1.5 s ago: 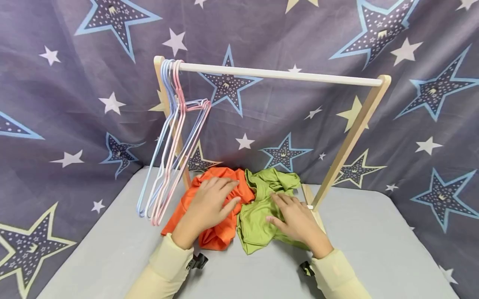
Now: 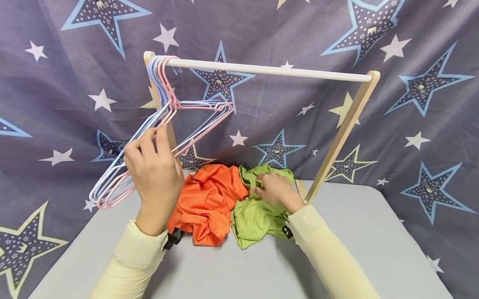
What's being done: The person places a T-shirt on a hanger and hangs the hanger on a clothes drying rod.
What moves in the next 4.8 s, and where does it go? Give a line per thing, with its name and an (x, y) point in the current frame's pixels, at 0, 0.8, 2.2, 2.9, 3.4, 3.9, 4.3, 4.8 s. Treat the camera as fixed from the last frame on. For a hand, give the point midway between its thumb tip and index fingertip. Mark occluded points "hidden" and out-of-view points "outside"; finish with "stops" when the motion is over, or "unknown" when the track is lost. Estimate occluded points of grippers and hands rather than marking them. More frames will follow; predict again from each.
pink wire hanger: (172, 135) (170, 132) (205, 135) (214, 141) (219, 160) (215, 163) stops
left hand: (160, 131) (140, 133) (174, 134) (184, 146) (192, 161) (191, 165) stops

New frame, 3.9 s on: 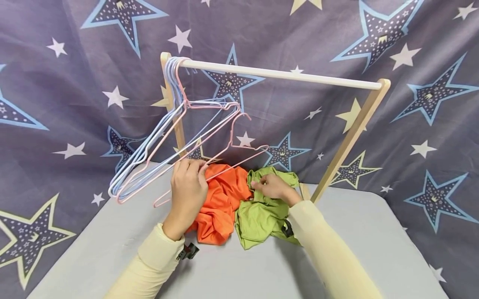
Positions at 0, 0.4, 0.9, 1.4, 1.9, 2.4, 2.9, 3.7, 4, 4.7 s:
pink wire hanger: (223, 163) (223, 165) (222, 164) (225, 168) (225, 171) (230, 168) (229, 169) (229, 169) (232, 169) (228, 168)
left hand: (200, 164) (200, 168) (198, 167) (200, 172) (201, 175) (207, 174) (205, 174) (204, 174) (207, 175) (202, 173)
right hand: (250, 186) (249, 185) (258, 176) (267, 164) (272, 155) (263, 155) (261, 156) (259, 157) (255, 157) (255, 152)

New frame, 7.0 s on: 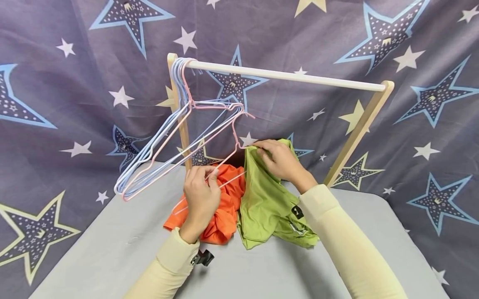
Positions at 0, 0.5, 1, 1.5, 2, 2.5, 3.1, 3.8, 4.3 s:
pink wire hanger: (237, 163) (240, 165) (247, 156) (255, 153) (268, 147) (274, 150) (273, 151) (270, 157) (269, 157)
left hand: (212, 169) (215, 169) (241, 181) (254, 186) (245, 203) (224, 192) (201, 188) (212, 178) (217, 169)
right hand: (249, 148) (250, 151) (257, 145) (264, 140) (276, 136) (281, 139) (284, 139) (283, 144) (282, 145)

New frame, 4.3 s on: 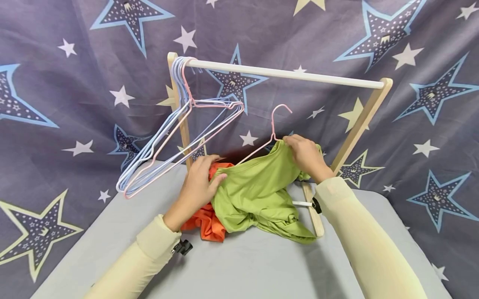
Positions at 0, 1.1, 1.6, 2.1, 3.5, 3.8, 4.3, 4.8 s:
pink wire hanger: (269, 155) (265, 158) (271, 153) (286, 142) (276, 144) (271, 146) (262, 153) (281, 143)
green T-shirt: (263, 191) (265, 190) (266, 190) (265, 183) (265, 182) (265, 183) (263, 186) (263, 180)
left hand: (218, 167) (233, 170) (226, 163) (211, 164) (220, 153) (231, 153) (242, 148) (218, 156)
right hand: (282, 144) (277, 142) (286, 140) (299, 132) (286, 132) (281, 135) (272, 139) (289, 131)

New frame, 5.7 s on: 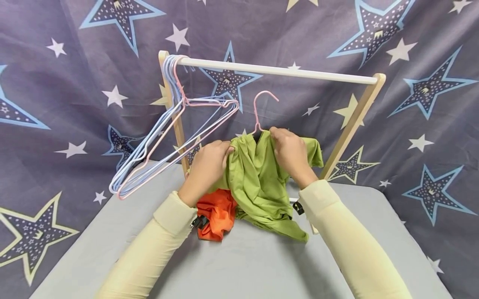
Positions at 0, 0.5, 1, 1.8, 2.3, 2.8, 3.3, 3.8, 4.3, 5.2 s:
pink wire hanger: (257, 148) (270, 142) (273, 140) (261, 146) (244, 141) (240, 142) (237, 142) (240, 146) (248, 149) (259, 143)
green T-shirt: (260, 181) (261, 177) (259, 178) (257, 182) (247, 183) (243, 186) (243, 186) (242, 190) stops
left hand: (227, 149) (205, 154) (186, 171) (221, 150) (206, 149) (198, 150) (198, 152) (200, 155) (209, 156) (173, 181)
right hand: (268, 134) (277, 130) (280, 129) (269, 133) (280, 137) (291, 136) (284, 130) (265, 139) (246, 135) (257, 130)

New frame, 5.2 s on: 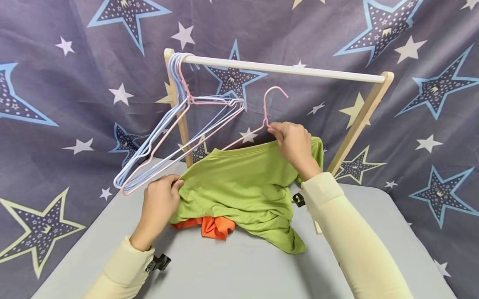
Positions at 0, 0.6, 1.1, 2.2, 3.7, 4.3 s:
pink wire hanger: (263, 142) (259, 147) (260, 150) (253, 150) (255, 131) (272, 125)
green T-shirt: (249, 189) (249, 192) (250, 193) (246, 190) (244, 185) (250, 179)
left hand: (178, 179) (207, 162) (205, 165) (202, 159) (269, 177) (263, 204)
right hand: (262, 128) (258, 135) (259, 136) (283, 142) (274, 121) (290, 115)

